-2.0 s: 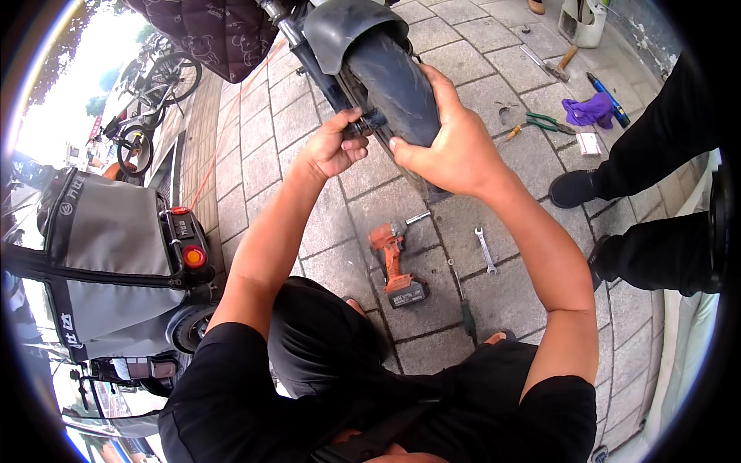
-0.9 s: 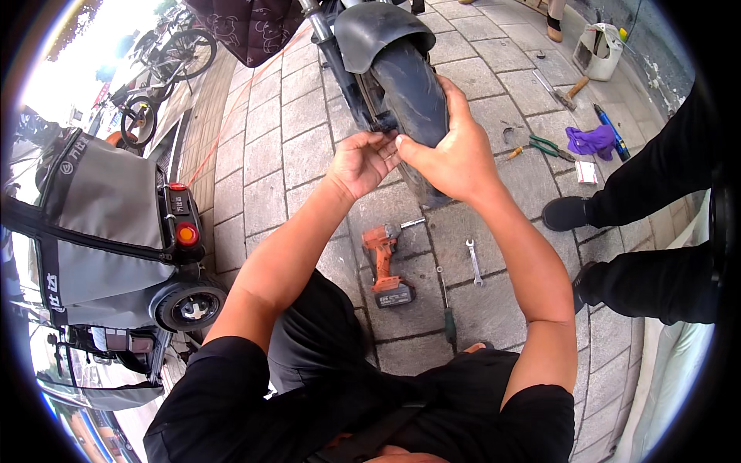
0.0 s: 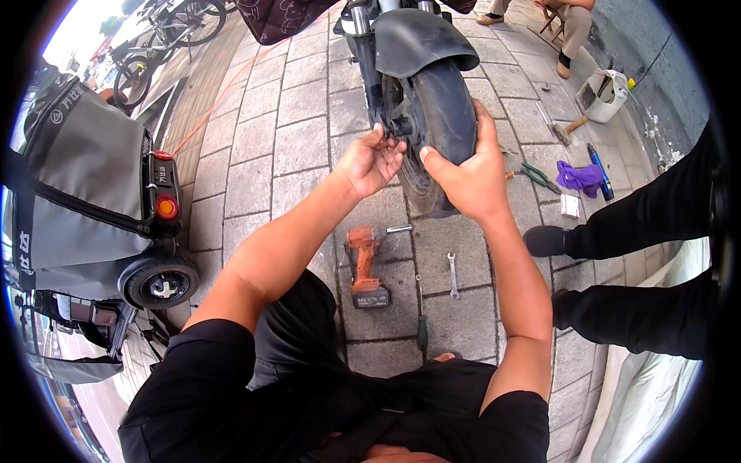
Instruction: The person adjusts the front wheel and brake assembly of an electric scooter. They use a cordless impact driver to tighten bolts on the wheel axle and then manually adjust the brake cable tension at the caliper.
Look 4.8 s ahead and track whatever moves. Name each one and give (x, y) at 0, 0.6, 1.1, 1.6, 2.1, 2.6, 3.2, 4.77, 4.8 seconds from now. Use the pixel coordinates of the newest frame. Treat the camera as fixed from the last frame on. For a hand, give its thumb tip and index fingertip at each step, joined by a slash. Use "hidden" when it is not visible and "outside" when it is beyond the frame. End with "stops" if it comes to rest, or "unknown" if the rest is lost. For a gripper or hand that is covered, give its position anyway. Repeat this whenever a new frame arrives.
scooter front wheel with black tire: (438, 127) (416, 113) (385, 130) (375, 127) (400, 134) (427, 138) (443, 141) (458, 121) (459, 122)
long dark axle bolt: hidden (477, 116) (445, 115) (443, 117) (450, 121) hidden hidden hidden hidden
left hand: (378, 123)/(390, 137) (370, 121)/(387, 126) (367, 124)/(387, 122) (368, 134)/(385, 124) (372, 123)/(391, 128) (374, 121)/(394, 129) (370, 110)/(402, 122) (376, 102)/(412, 113) (377, 101)/(413, 111)
right hand: (429, 153)/(463, 105) (416, 157)/(461, 114) (466, 108)/(454, 112) (455, 104)/(451, 125) (459, 106)/(459, 130) (459, 110)/(458, 127) (459, 115)/(449, 113) (472, 125)/(465, 128) (473, 125)/(467, 129)

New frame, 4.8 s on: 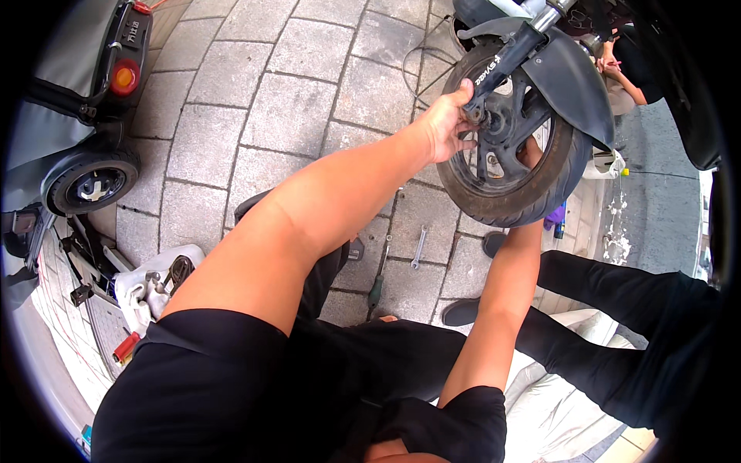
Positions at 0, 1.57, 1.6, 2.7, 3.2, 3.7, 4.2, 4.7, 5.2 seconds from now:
scooter front wheel with black tire: (512, 133) (449, 94) (493, 119) (475, 110) (475, 110) (484, 118) (480, 119) (494, 138) (505, 151)
scooter front fork with gray fender: (562, 75) (562, 75) (562, 75) (562, 75) (562, 75) (562, 75) (559, 62) (547, 59) (553, 65)
left hand: (472, 76)/(490, 103) (439, 58)/(435, 98) (439, 54)/(427, 92) (448, 59)/(441, 35) (451, 63)/(442, 36) (456, 65)/(450, 39) (451, 62)/(445, 36) (452, 67)/(450, 45) (459, 70)/(452, 46)
right hand: (522, 145)/(512, 142) (546, 187)/(513, 175) (544, 195)/(514, 174) (459, 224)/(462, 201) (479, 228)/(487, 193) (480, 226)/(489, 194) (463, 213)/(468, 188) (464, 213)/(470, 193) (466, 209)/(476, 185)

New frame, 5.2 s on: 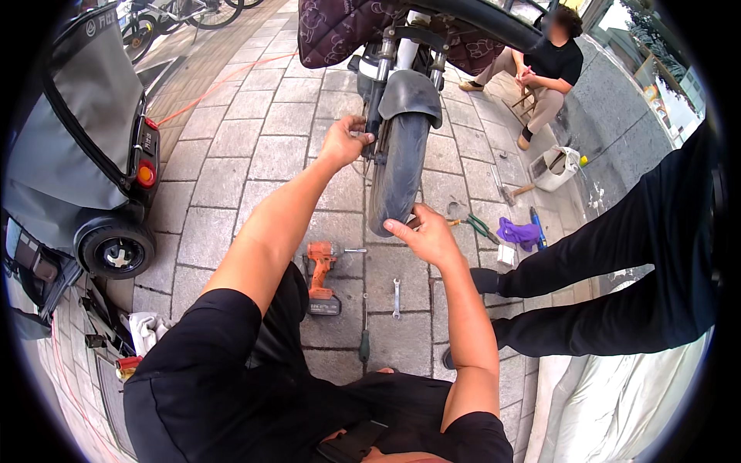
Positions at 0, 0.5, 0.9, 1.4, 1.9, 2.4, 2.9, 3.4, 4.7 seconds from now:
left hand: (370, 137)/(363, 122) (371, 135)/(367, 118) (374, 136)/(377, 125) (370, 134)/(368, 122) (370, 136)/(372, 127) (369, 137)/(370, 126) (367, 133)/(367, 122) (365, 132)/(369, 122) (359, 102)/(373, 119)
right hand: (387, 226)/(400, 212) (449, 134)/(452, 123) (437, 125)/(439, 116) (446, 126)/(436, 112) (449, 128)/(434, 112) (450, 130)/(433, 114) (448, 129)/(435, 110) (419, 165)/(419, 163) (411, 120)/(407, 127)

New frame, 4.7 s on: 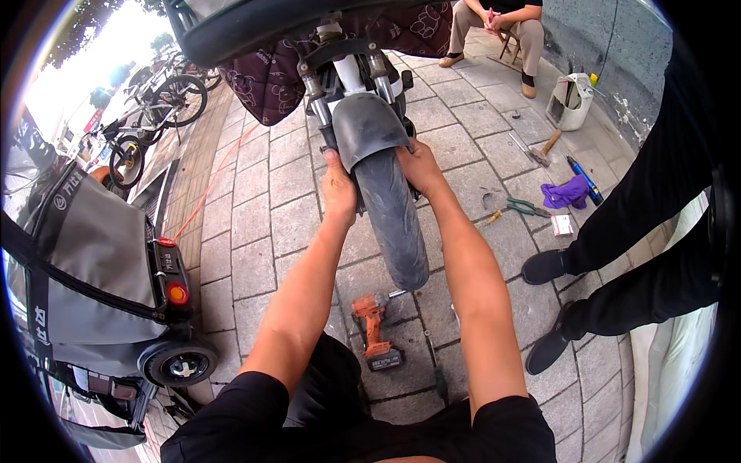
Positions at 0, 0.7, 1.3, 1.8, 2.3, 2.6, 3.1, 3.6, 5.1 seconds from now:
right hand: (389, 142)/(390, 150) (398, 149)/(396, 153) (399, 152)/(395, 152) (399, 147)/(396, 151) (398, 147)/(397, 151) (398, 148)/(397, 150) (395, 149)/(393, 148) (396, 149)/(396, 150) (424, 160)/(428, 155)

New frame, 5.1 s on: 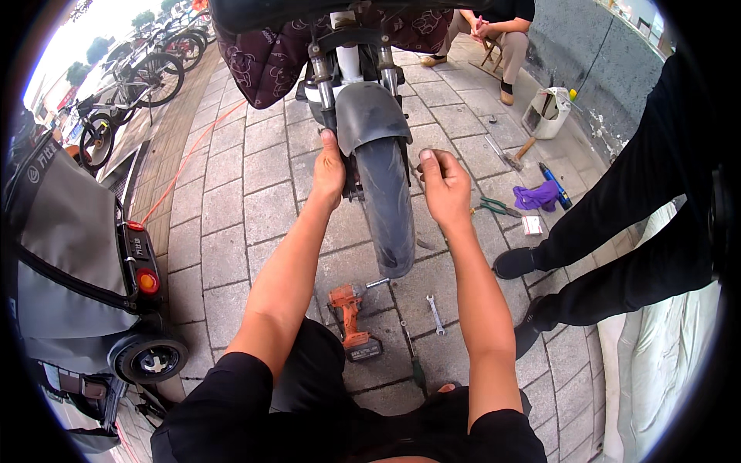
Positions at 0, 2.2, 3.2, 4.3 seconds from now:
scooter front fork with gray fender: (370, 113) hidden (358, 141) (358, 141)
small metal washer: hidden (401, 315) (367, 271) (348, 198)
right hand: (422, 153)/(423, 149) (403, 321)/(404, 316) (368, 273)/(370, 269) (390, 287)/(389, 290)

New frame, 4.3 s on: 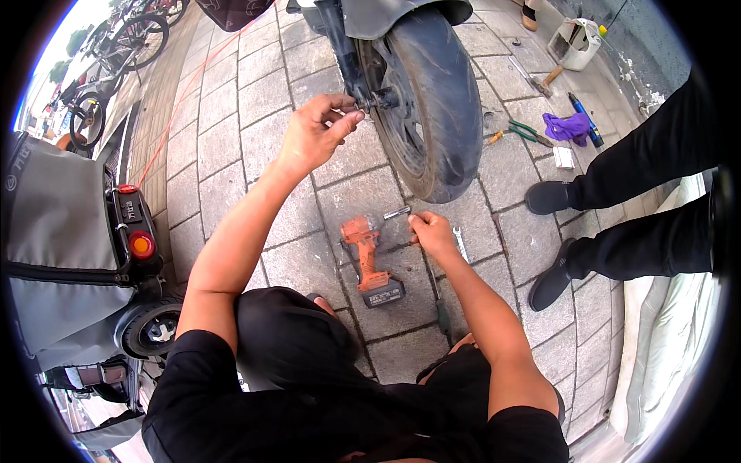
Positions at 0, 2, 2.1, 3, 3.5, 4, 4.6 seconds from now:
small metal axle nut: (411, 219) (389, 202) (387, 203) (352, 114) (352, 115) (350, 109) (355, 108)
left hand: (359, 116)/(353, 104) (390, 201)/(387, 209) (388, 200)/(385, 208) (347, 104)/(353, 109) (346, 107)/(350, 109) (349, 116)/(344, 103) (349, 117)/(350, 104)
right hand: (411, 217)/(410, 221) (387, 207)/(385, 200) (385, 203)/(384, 197) (449, 78)/(439, 83) (441, 76)/(436, 81) stops

